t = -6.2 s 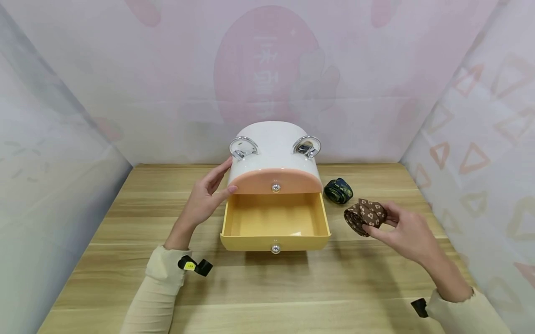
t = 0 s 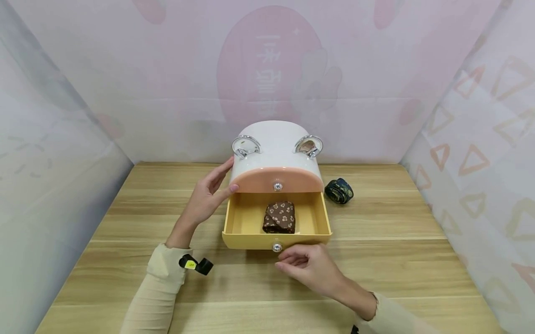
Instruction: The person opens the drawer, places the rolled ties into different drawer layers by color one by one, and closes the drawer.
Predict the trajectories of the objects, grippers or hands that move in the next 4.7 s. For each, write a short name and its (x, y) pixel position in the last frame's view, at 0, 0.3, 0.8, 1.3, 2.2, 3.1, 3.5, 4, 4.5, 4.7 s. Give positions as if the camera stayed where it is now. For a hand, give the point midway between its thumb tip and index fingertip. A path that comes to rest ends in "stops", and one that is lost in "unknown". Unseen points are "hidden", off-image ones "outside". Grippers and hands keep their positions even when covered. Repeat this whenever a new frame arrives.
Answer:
brown patterned rolled tie: (279, 217) (279, 217) (279, 217) (279, 217) (280, 217) (280, 214) (280, 210) (279, 207) stops
yellow drawer: (277, 239) (277, 239) (277, 239) (277, 240) (277, 239) (278, 236) (278, 232) (277, 229) (277, 224) (277, 221)
right hand: (271, 264) (265, 263) (260, 261) (259, 257) (260, 258) (261, 254) (262, 250) (261, 246) (260, 241) (260, 238)

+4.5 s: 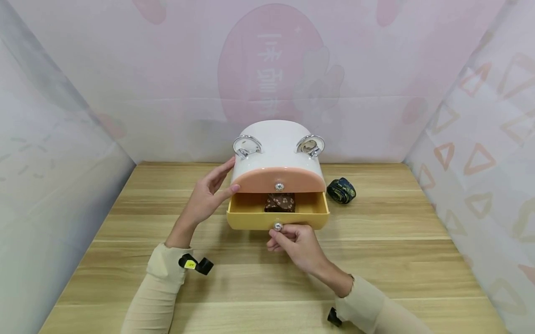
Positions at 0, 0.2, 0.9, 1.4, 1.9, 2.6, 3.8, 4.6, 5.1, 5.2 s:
yellow drawer: (278, 220) (278, 217) (278, 210) (278, 205) (278, 203) stops
right hand: (262, 235) (262, 233) (262, 224) (262, 218) (262, 215) (262, 213) (266, 227) (262, 225) stops

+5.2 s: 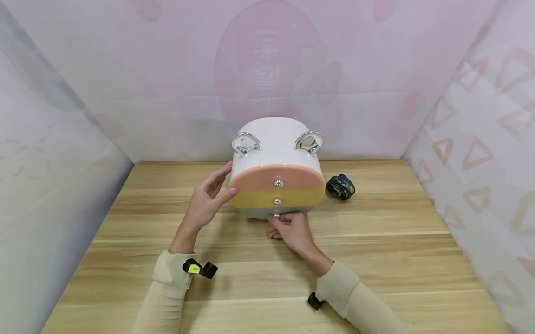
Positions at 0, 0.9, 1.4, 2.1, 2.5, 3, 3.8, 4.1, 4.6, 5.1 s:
gray-green drawer: (276, 212) (276, 212) (276, 212) (276, 215) (276, 221) (276, 228) (277, 240) (277, 242) stops
right hand: (262, 221) (262, 221) (263, 221) (262, 226) (262, 232) (263, 240) (265, 252) (264, 255) stops

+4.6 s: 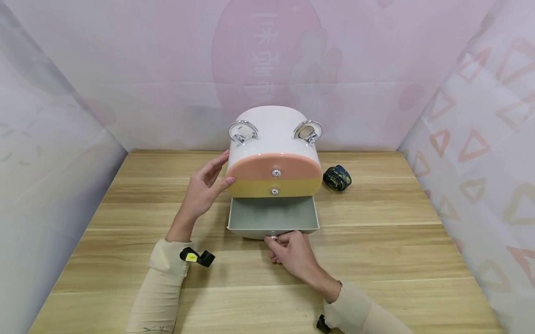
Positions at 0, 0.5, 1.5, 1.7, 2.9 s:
right hand: (260, 247) (260, 247) (278, 252) (301, 246) (339, 191)

